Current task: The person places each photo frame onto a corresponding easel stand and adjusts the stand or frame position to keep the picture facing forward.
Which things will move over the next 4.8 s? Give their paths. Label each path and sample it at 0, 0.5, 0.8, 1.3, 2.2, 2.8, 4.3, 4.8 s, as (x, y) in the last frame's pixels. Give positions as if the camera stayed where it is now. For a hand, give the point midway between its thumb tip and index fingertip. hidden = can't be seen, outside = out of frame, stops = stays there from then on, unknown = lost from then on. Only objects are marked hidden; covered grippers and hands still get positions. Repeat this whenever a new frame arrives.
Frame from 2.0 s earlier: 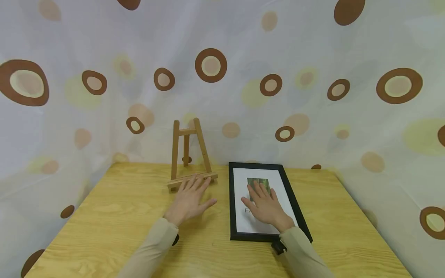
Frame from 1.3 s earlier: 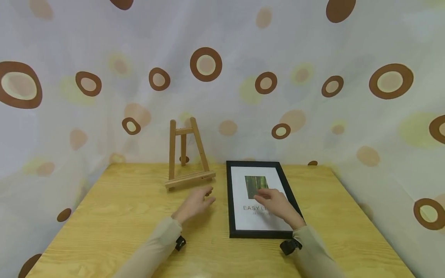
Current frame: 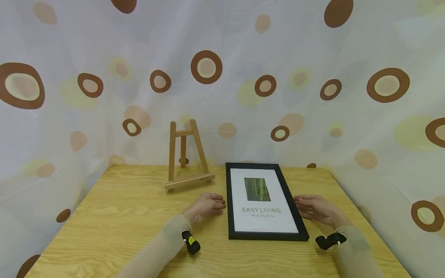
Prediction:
black photo frame: (260, 198) (260, 198) (259, 197) (259, 196) (257, 195) (259, 184) (241, 164) (232, 157)
left hand: (228, 199) (230, 200) (230, 201) (230, 200) (230, 202) (230, 193) (215, 188) (204, 181)
right hand: (298, 197) (299, 198) (298, 197) (299, 202) (296, 203) (297, 199) (278, 190) (268, 184)

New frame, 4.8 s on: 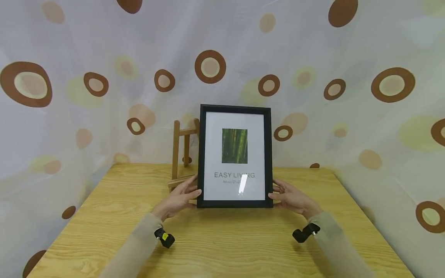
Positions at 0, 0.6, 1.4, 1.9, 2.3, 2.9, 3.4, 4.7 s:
black photo frame: (235, 156) (223, 150) (206, 144) (199, 142) (198, 140) (195, 138) (191, 135) (188, 137)
left hand: (207, 180) (196, 177) (182, 173) (175, 173) (175, 171) (171, 167) (170, 164) (172, 173)
right hand: (271, 184) (259, 176) (246, 169) (239, 165) (238, 163) (233, 160) (230, 156) (225, 163)

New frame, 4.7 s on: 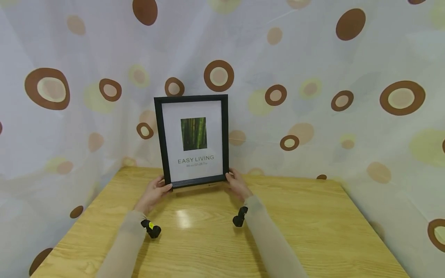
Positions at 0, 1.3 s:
black photo frame: (195, 143) (207, 146)
small wooden easel: (197, 163) (207, 163)
left hand: (178, 178) (187, 178)
right hand: (231, 170) (239, 178)

